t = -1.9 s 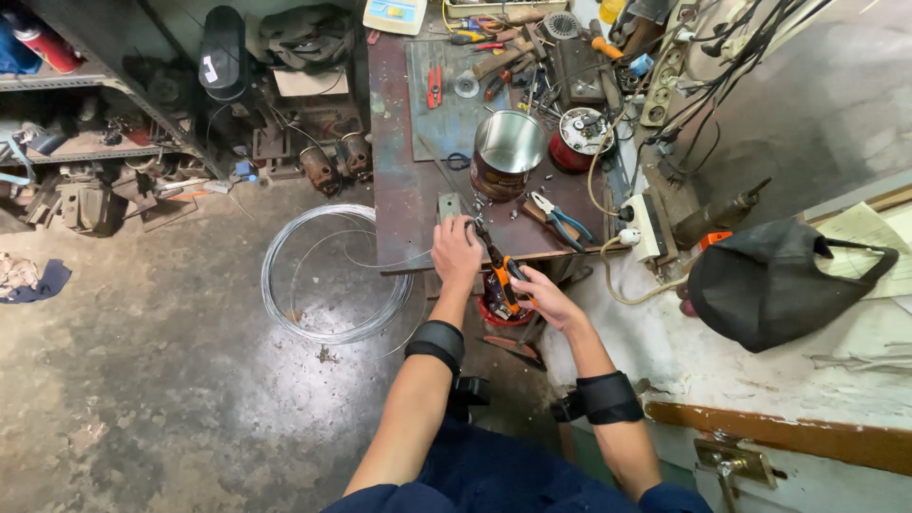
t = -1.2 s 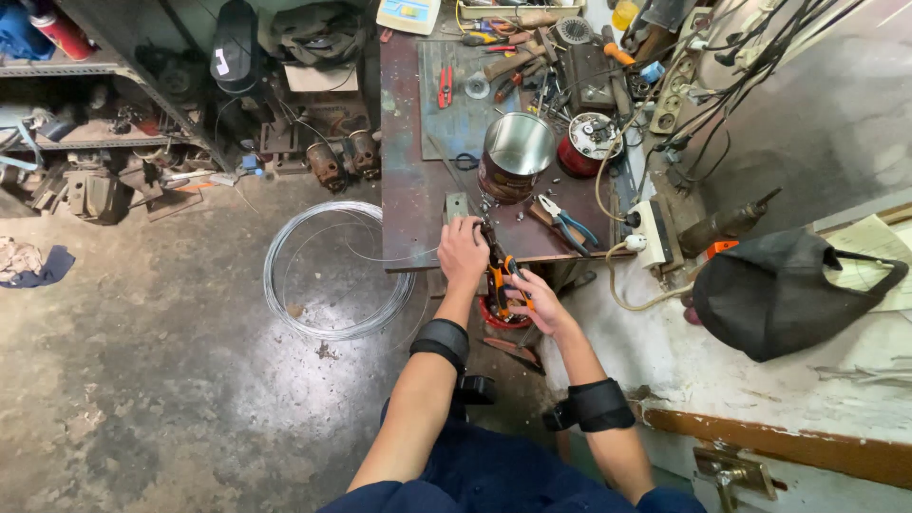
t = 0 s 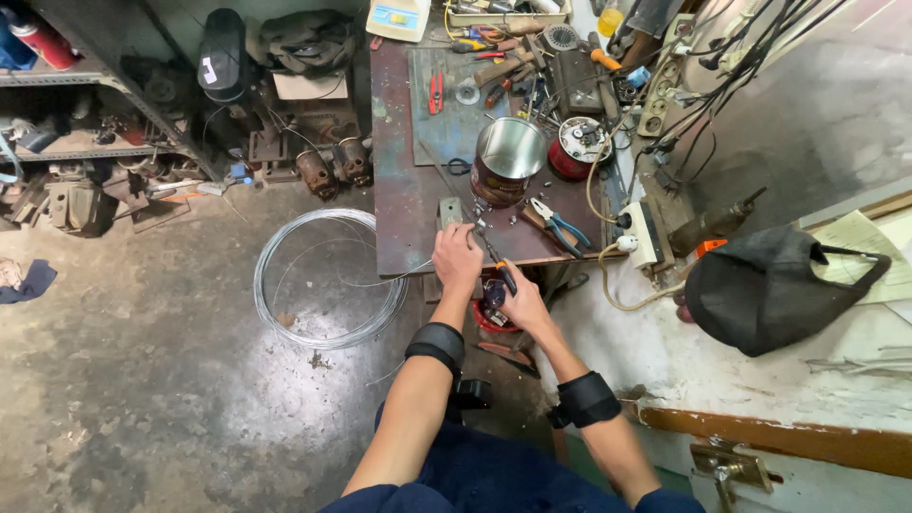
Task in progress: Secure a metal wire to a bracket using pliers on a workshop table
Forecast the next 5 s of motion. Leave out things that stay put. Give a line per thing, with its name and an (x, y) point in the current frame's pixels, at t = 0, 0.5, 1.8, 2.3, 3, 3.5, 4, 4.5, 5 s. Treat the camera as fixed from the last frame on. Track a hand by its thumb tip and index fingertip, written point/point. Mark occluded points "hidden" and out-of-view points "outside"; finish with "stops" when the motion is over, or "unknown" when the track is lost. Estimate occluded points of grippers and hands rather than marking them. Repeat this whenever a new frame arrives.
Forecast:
orange-handled pliers: (499, 262) (517, 255) (524, 258) stops
coiled silver wire: (406, 274) (405, 263) (408, 263) (397, 241) (269, 203) (291, 218) (377, 272) (388, 262) (420, 268)
left hand: (470, 236)/(472, 227) (472, 234)/(474, 227) (475, 236)/(476, 229) (451, 236)/(455, 222) (247, 224)/(231, 213) (341, 194)/(337, 185) (443, 219)/(448, 214) (448, 218)/(452, 212) (483, 240)/(485, 225)
right hand: (502, 287)/(502, 260) (508, 268)/(532, 245) (485, 272)/(510, 233) stops

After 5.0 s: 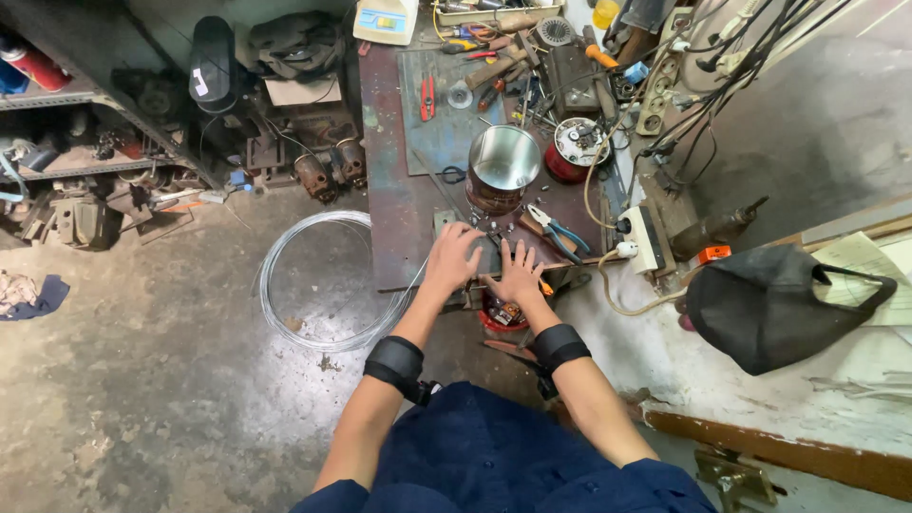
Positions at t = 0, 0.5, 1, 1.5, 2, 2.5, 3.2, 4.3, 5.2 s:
coiled silver wire: (415, 279) (417, 284) (410, 282) (414, 284) (411, 277) (413, 275) (411, 280) (409, 277) (401, 291)
small cut wire piece: hidden hidden (492, 225) (493, 219) (514, 192) (524, 187) hidden hidden hidden
left hand: (478, 249)/(479, 233) (479, 250)/(477, 243) (477, 247)/(475, 240) (477, 245)/(474, 238) (473, 241)/(471, 234) (472, 239)/(470, 233) (473, 240)/(470, 233) (473, 243)/(474, 236) (446, 227)/(444, 218)
right hand: (479, 277)/(504, 238) (487, 259)/(503, 233) (493, 230)/(490, 221) (492, 225)/(492, 218) (509, 192)/(516, 186) (519, 191)/(522, 184) (490, 286)/(512, 243) (490, 295)/(513, 239) (487, 293)/(513, 235)

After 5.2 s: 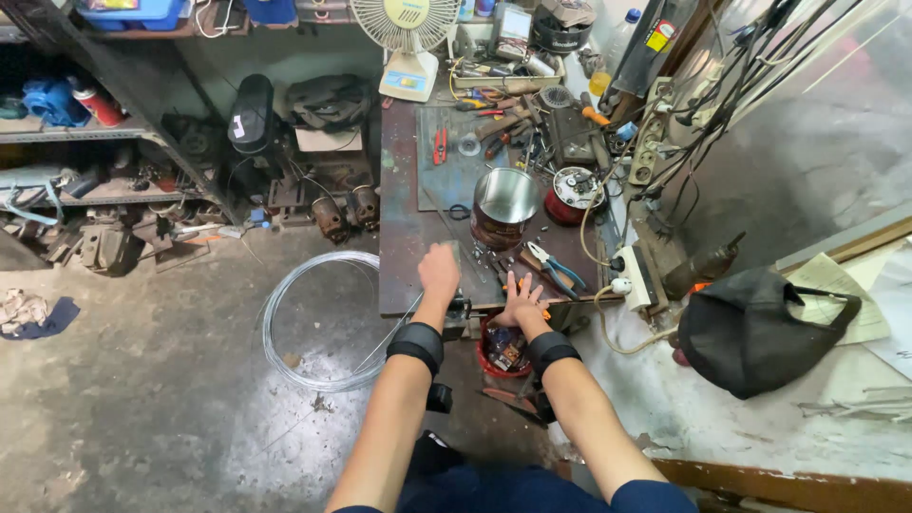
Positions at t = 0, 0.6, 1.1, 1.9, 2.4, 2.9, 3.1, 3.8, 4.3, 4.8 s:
coiled silver wire: (402, 319) (378, 344) (388, 331) (404, 307) stops
metal crank handle: hidden (478, 318) (472, 303) (462, 289) (459, 284) (459, 282) (460, 279) (464, 291) (465, 311) (472, 316)
left hand: (448, 260)/(447, 251) (426, 275)/(427, 264) (430, 313)/(429, 301) (433, 310)/(431, 300) (433, 310)/(430, 296) (433, 310)/(432, 296) (434, 311)/(432, 295) (436, 312)/(434, 298) (436, 312)/(437, 309) (439, 311)/(441, 310)
right hand: (486, 325)/(512, 270) (486, 329)/(508, 275) (477, 307)/(485, 271) (471, 284)/(467, 283) (468, 281)/(459, 274) (468, 279)/(458, 272) (466, 274)/(460, 270) (472, 290)/(463, 284) (474, 322)/(468, 317) (480, 325)/(477, 314)

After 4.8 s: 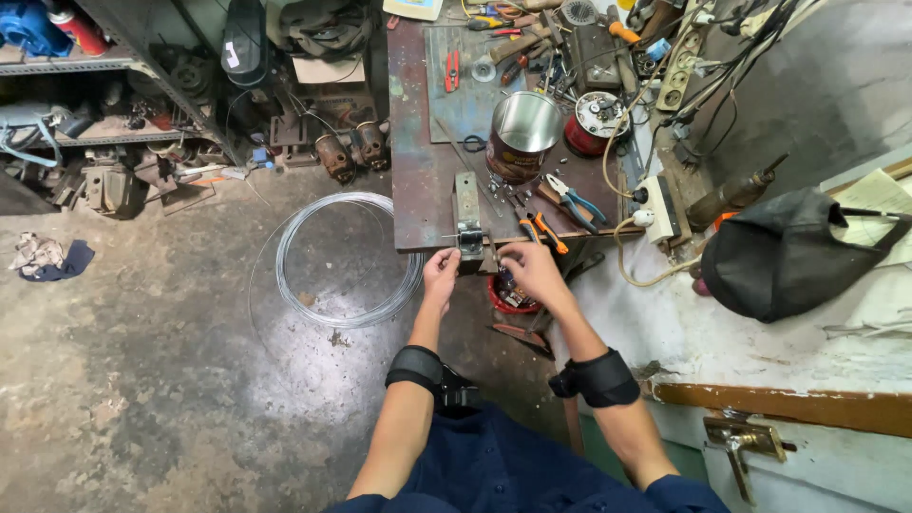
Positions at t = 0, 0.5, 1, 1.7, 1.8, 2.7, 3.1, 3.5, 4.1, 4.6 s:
metal crank handle: (494, 255) (490, 213) (491, 260) (491, 215) (493, 221) (490, 219) (490, 260) (490, 261) (492, 256) (499, 242)
right hand: (503, 263)/(500, 253) (496, 198)/(497, 193) (495, 267)/(498, 262) (501, 201)/(500, 194) (494, 210)/(496, 205) (496, 206)/(498, 200) (499, 268)/(500, 265) (498, 271)/(498, 268) (500, 270)/(500, 267) (510, 241)/(510, 236)

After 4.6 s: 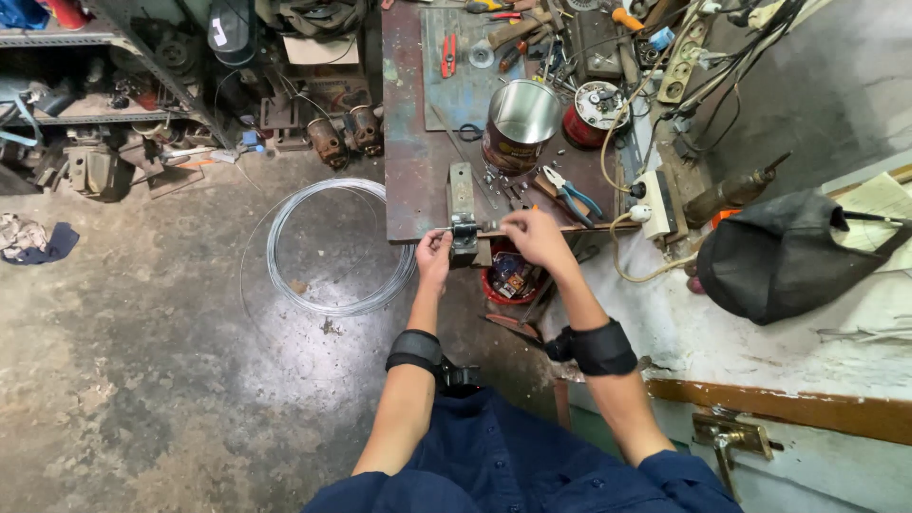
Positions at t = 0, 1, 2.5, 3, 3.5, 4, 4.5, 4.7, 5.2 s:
metal crank handle: (492, 232) (492, 234) (483, 250) (482, 251) (489, 255) (489, 211) (486, 255) (491, 260) (484, 217)
right hand: (503, 232)/(503, 227) (508, 235)/(504, 230) (492, 263)/(491, 260) (492, 265)/(491, 261) (499, 269)/(501, 262) (499, 194)/(500, 190) (493, 259)/(494, 260) (501, 278)/(502, 269) (493, 204)/(493, 200)

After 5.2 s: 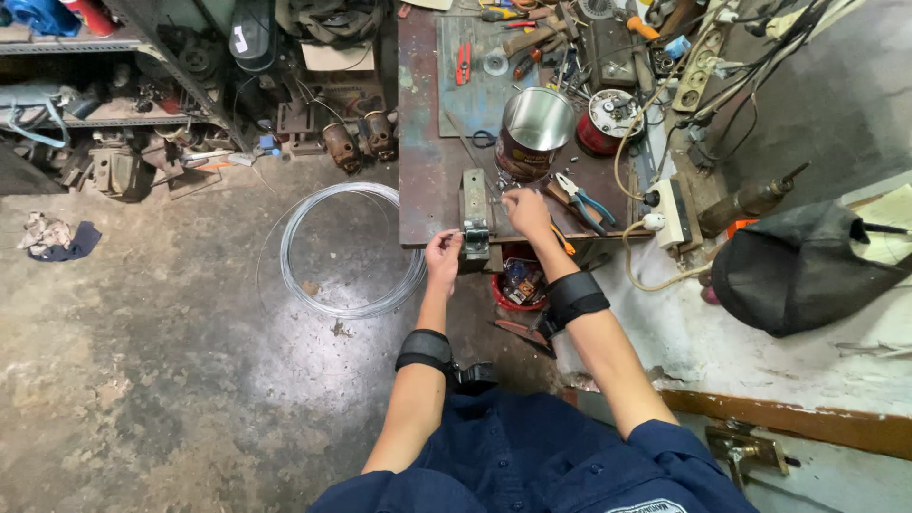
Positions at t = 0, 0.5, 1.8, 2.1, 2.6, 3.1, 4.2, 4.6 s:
metal crank handle: (494, 212) (493, 254) (493, 216) (492, 253) (494, 225) (493, 241) (495, 243) (491, 213)
right hand: (503, 200)/(504, 196) (503, 265)/(503, 263) (503, 206)/(502, 202) (505, 267)/(504, 261) (502, 208)/(506, 213) (499, 250)/(489, 210) (499, 254)/(499, 251) (501, 202)/(502, 199)

